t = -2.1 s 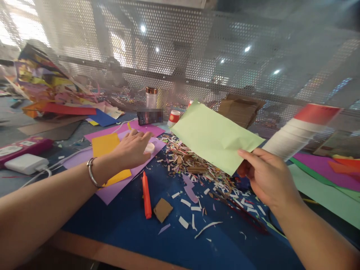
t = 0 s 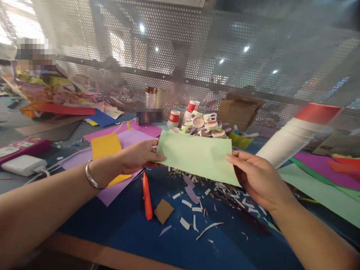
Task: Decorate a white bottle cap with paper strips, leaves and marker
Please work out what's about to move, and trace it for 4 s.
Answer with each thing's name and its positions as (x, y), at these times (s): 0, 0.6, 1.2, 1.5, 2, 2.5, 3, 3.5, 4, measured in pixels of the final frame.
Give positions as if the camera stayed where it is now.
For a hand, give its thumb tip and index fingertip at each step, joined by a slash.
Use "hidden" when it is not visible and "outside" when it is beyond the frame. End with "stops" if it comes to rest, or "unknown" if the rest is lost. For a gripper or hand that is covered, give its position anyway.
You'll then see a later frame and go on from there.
light green paper sheet: (197, 157) (192, 149) (188, 146) (188, 148) (191, 150) (194, 153) (207, 148) (226, 140) (225, 142)
orange marker: (147, 197) (147, 197) (147, 197) (147, 197) (147, 197) (147, 197) (147, 197) (152, 183) (155, 172)
left hand: (169, 158)/(171, 149) (166, 154)/(171, 144) (166, 154)/(173, 144) (169, 160)/(176, 146) (174, 165)/(181, 151) (176, 170)/(185, 151) (167, 138)/(172, 138) (163, 225)/(179, 198) (186, 221)/(202, 204)
right hand: (222, 157)/(227, 161) (239, 146)/(240, 148) (209, 173)/(206, 164) (211, 170)/(205, 159) (212, 169)/(203, 160) (214, 169)/(201, 161) (221, 165)/(210, 157) (233, 157)/(225, 150) (231, 157)/(224, 150)

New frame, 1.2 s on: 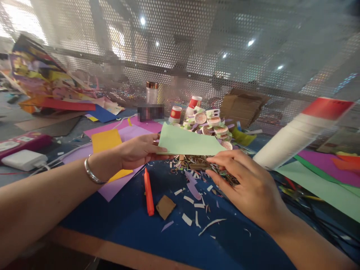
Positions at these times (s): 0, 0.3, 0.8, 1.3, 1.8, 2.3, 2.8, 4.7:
light green paper sheet: (190, 143) (191, 144) (194, 146) (197, 149) (211, 144) (230, 136) (230, 138) (198, 228)
orange marker: (148, 192) (148, 192) (148, 192) (148, 192) (148, 192) (153, 180) (157, 168) (159, 164)
small brown cardboard square: (165, 207) (165, 207) (165, 207) (165, 207) (165, 207) (167, 206) hidden (169, 179)
left hand: (168, 151)/(175, 140) (171, 156)/(178, 142) (176, 162)/(183, 147) (178, 166)/(188, 148) (169, 134)/(174, 134) (165, 221)/(181, 194) (189, 218)/(204, 201) (165, 200)/(179, 185)
right hand: (212, 169)/(210, 160) (214, 167)/(208, 155) (215, 165)/(206, 157) (217, 166)/(205, 157) (224, 162)/(213, 153) (237, 153)/(229, 146) (236, 153)/(228, 146) outside/(216, 244)

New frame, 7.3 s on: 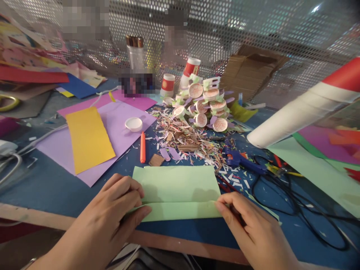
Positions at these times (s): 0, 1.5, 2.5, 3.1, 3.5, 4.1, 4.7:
left hand: (145, 206)/(141, 215) (146, 201)/(136, 208) (146, 200)/(138, 204) (138, 214)/(170, 209) (150, 225)/(175, 218) (175, 261)/(186, 213) (170, 237)/(185, 211)
right hand: (223, 204)/(222, 211) (221, 200)/(219, 205) (217, 199)/(216, 204) (217, 199)/(214, 202) (216, 200)/(215, 203) (218, 201)/(219, 191) (201, 236)/(190, 216)

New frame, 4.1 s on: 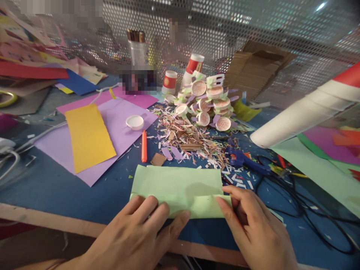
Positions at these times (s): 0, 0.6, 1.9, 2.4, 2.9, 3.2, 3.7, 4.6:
light green paper sheet: (180, 192) (180, 192) (178, 193) (177, 193) (177, 193) (179, 195) (182, 191) (180, 140)
left hand: (177, 263)/(189, 214) (173, 238)/(188, 212) (140, 229)/(177, 215) unknown
right hand: (223, 203)/(223, 192) (204, 238)/(193, 217) unknown

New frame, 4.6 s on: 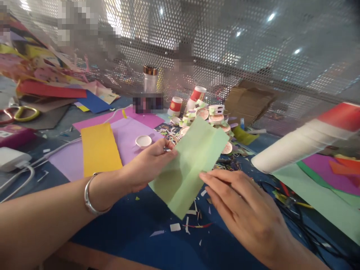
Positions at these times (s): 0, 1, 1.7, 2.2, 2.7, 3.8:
light green paper sheet: (190, 165) (175, 218) (191, 220) (180, 214) stops
red-handled scissors: (241, 219) (241, 219) (239, 217) (248, 222) (266, 259) outside
left hand: (178, 150)/(173, 153) (169, 153)/(173, 151) (187, 250)/(189, 223) (184, 242)/(190, 239) (197, 239)/(188, 240) (188, 232)/(216, 234)
right hand: (216, 189)/(202, 174) (233, 197)/(225, 190) (238, 218)/(237, 219) (246, 226)/(246, 227) (267, 268)/(264, 260) outside/(233, 255)

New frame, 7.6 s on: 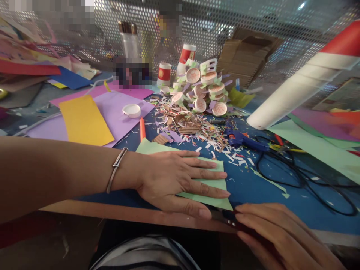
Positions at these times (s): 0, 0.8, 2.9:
left hand: (209, 220)/(230, 198) (215, 212)/(230, 197) (201, 191)/(221, 189)
right hand: (248, 233)/(237, 220) (242, 231)/(222, 218) unknown

